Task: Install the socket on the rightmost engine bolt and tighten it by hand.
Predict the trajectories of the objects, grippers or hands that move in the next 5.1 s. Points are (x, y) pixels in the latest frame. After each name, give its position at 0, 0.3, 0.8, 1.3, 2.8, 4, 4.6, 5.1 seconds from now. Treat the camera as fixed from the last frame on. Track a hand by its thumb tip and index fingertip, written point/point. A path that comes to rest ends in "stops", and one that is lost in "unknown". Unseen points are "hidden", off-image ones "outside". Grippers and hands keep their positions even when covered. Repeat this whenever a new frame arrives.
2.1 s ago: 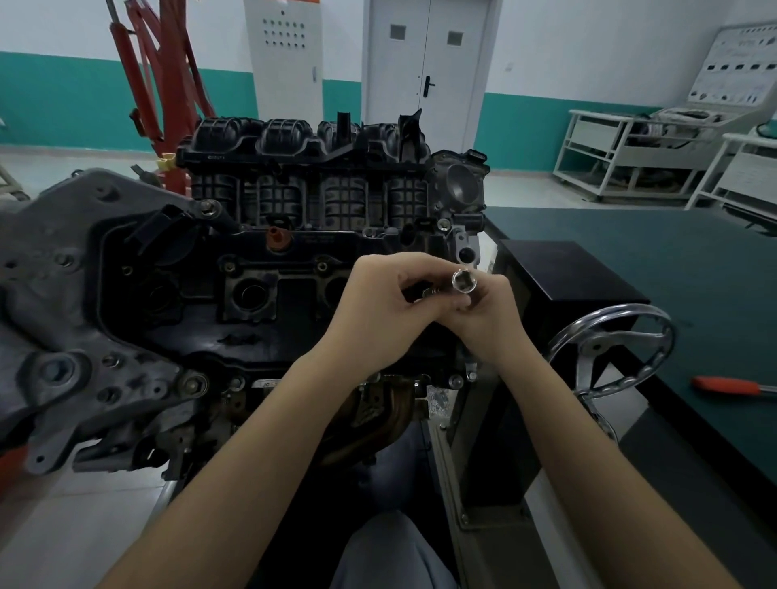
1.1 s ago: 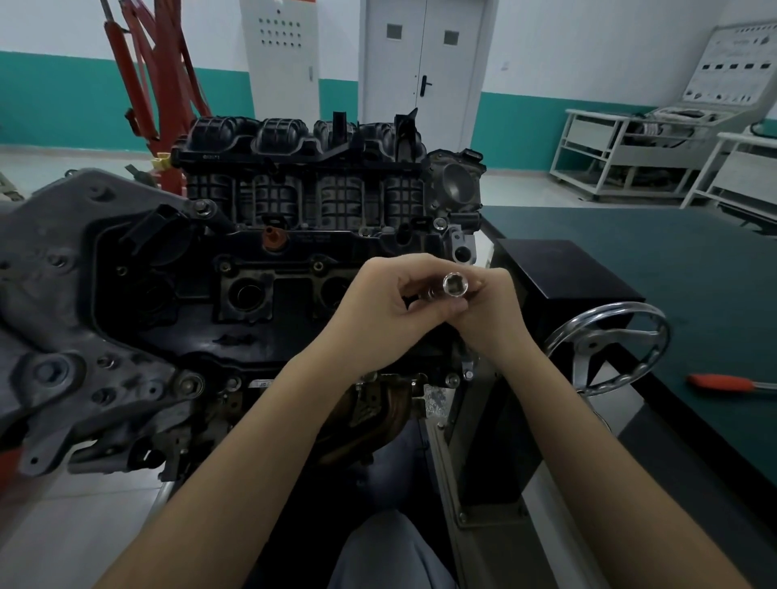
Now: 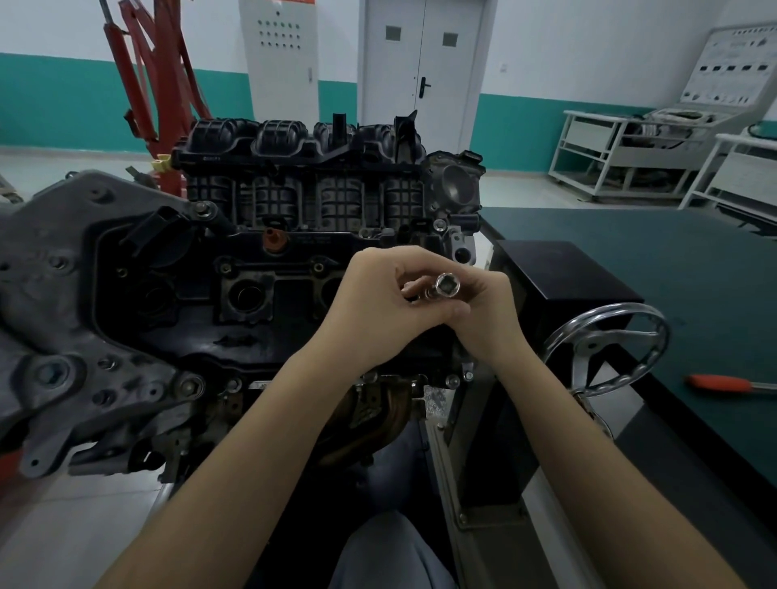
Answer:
chrome socket with extension bar: (446, 285) (445, 284) (450, 286) (462, 290) (455, 286) (454, 283) (455, 287) (457, 293)

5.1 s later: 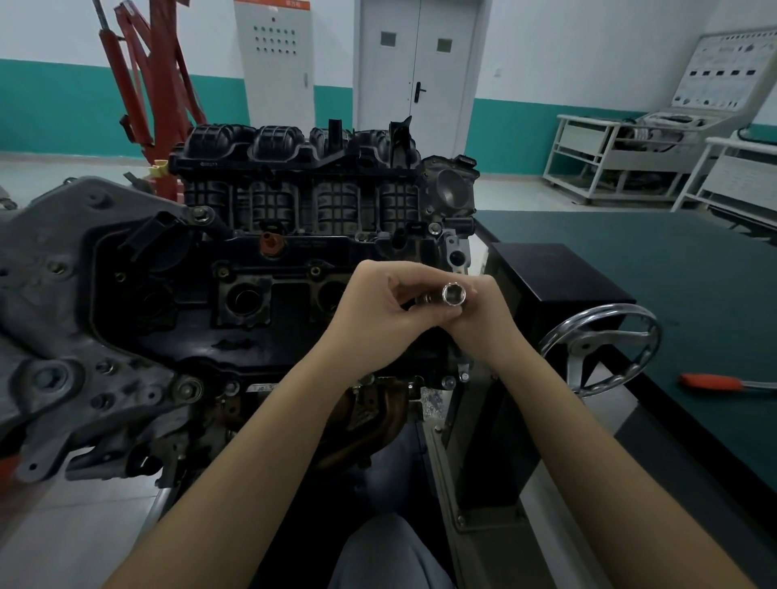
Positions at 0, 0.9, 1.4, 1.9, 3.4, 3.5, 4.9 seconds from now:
chrome socket with extension bar: (452, 295) (439, 285) (442, 285) (452, 277) (449, 284) stops
left hand: (452, 310)/(467, 281) (453, 303)/(459, 276) (453, 301)/(457, 278) (442, 297)/(456, 263) (449, 303)/(462, 272) (455, 306)/(459, 275) (447, 301)/(459, 274)
right hand: (423, 304)/(409, 288) (415, 300)/(407, 281) (413, 302)/(408, 278) (417, 299)/(411, 277) (421, 300)/(411, 272) (419, 301)/(412, 280) (418, 300)/(413, 266)

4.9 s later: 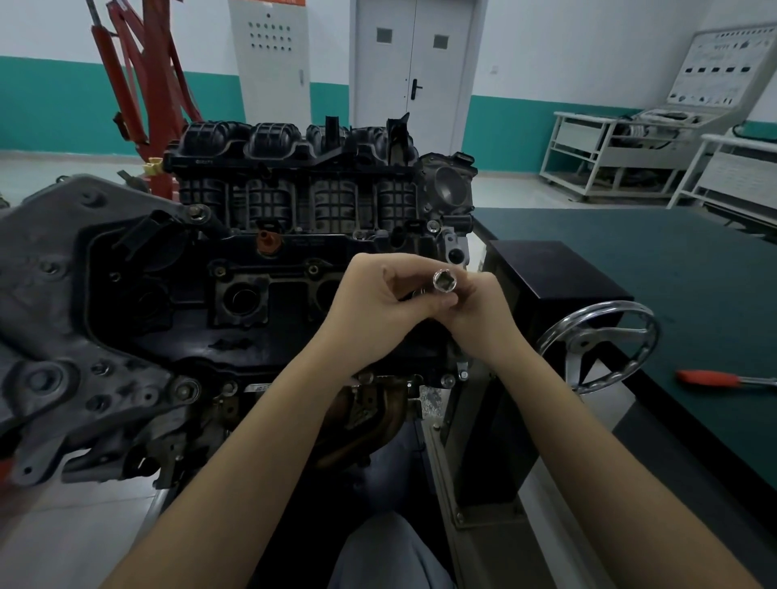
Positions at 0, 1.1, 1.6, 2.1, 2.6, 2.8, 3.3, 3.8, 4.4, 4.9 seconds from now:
right hand: (417, 298)/(411, 263) (417, 300)/(409, 269) (415, 300)/(406, 280) (414, 298)/(406, 277) (417, 298)/(412, 276) (412, 299)/(406, 275) (417, 300)/(410, 275) (410, 296)/(406, 280) (417, 299)/(414, 258) (410, 298)/(407, 272)

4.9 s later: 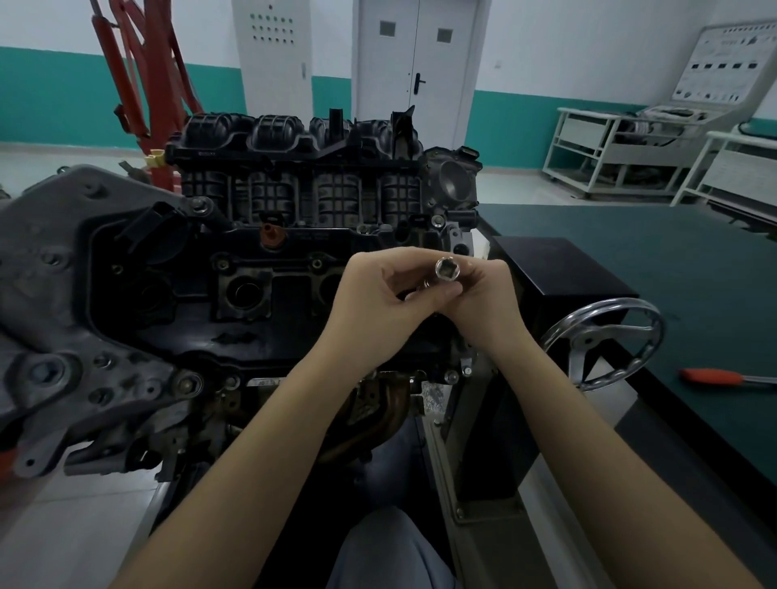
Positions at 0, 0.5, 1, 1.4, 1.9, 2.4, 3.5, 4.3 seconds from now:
chrome socket with extension bar: (446, 271) (438, 270) (448, 279) (452, 276) (450, 274) (458, 283) (448, 280) (455, 277)
left hand: (449, 291)/(458, 262) (452, 288)/(454, 266) (449, 294)/(461, 269) (452, 294)/(464, 268) (456, 299)/(471, 265) (465, 302)/(465, 274) (455, 299)/(472, 273) (458, 301)/(468, 265)

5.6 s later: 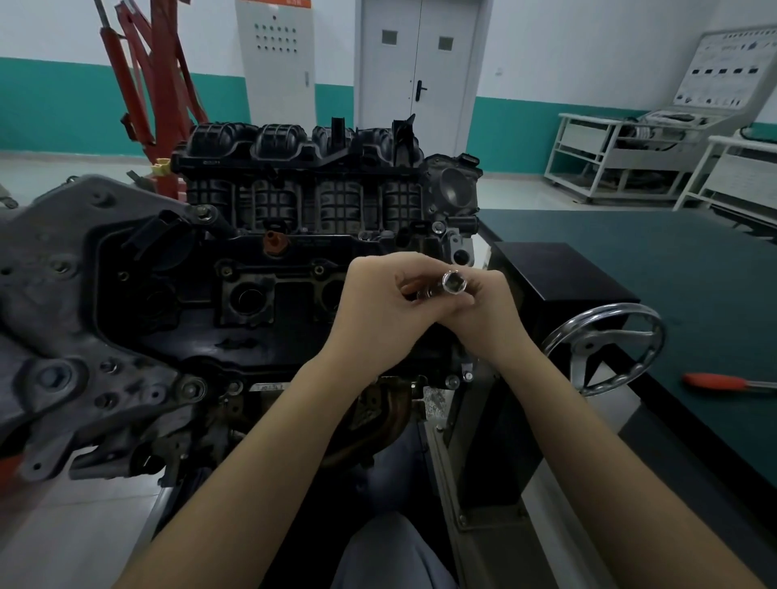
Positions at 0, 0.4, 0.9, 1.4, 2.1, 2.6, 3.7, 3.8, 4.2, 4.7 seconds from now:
right hand: (418, 299)/(411, 278) (421, 298)/(415, 271) (425, 298)/(416, 276) (425, 299)/(417, 282) (421, 299)/(417, 264) (422, 300)/(418, 276) (417, 303)/(412, 279) (416, 301)/(411, 275) (418, 302)/(414, 272) (419, 302)/(413, 278)

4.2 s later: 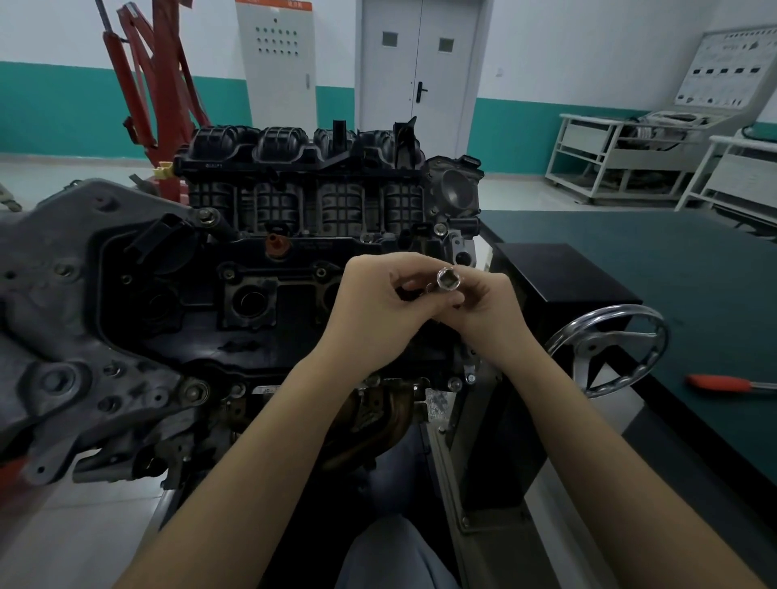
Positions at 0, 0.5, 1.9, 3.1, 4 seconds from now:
left hand: (453, 298)/(459, 275) (455, 309)/(470, 278) (454, 300)/(467, 273) (440, 288)/(454, 279) unknown

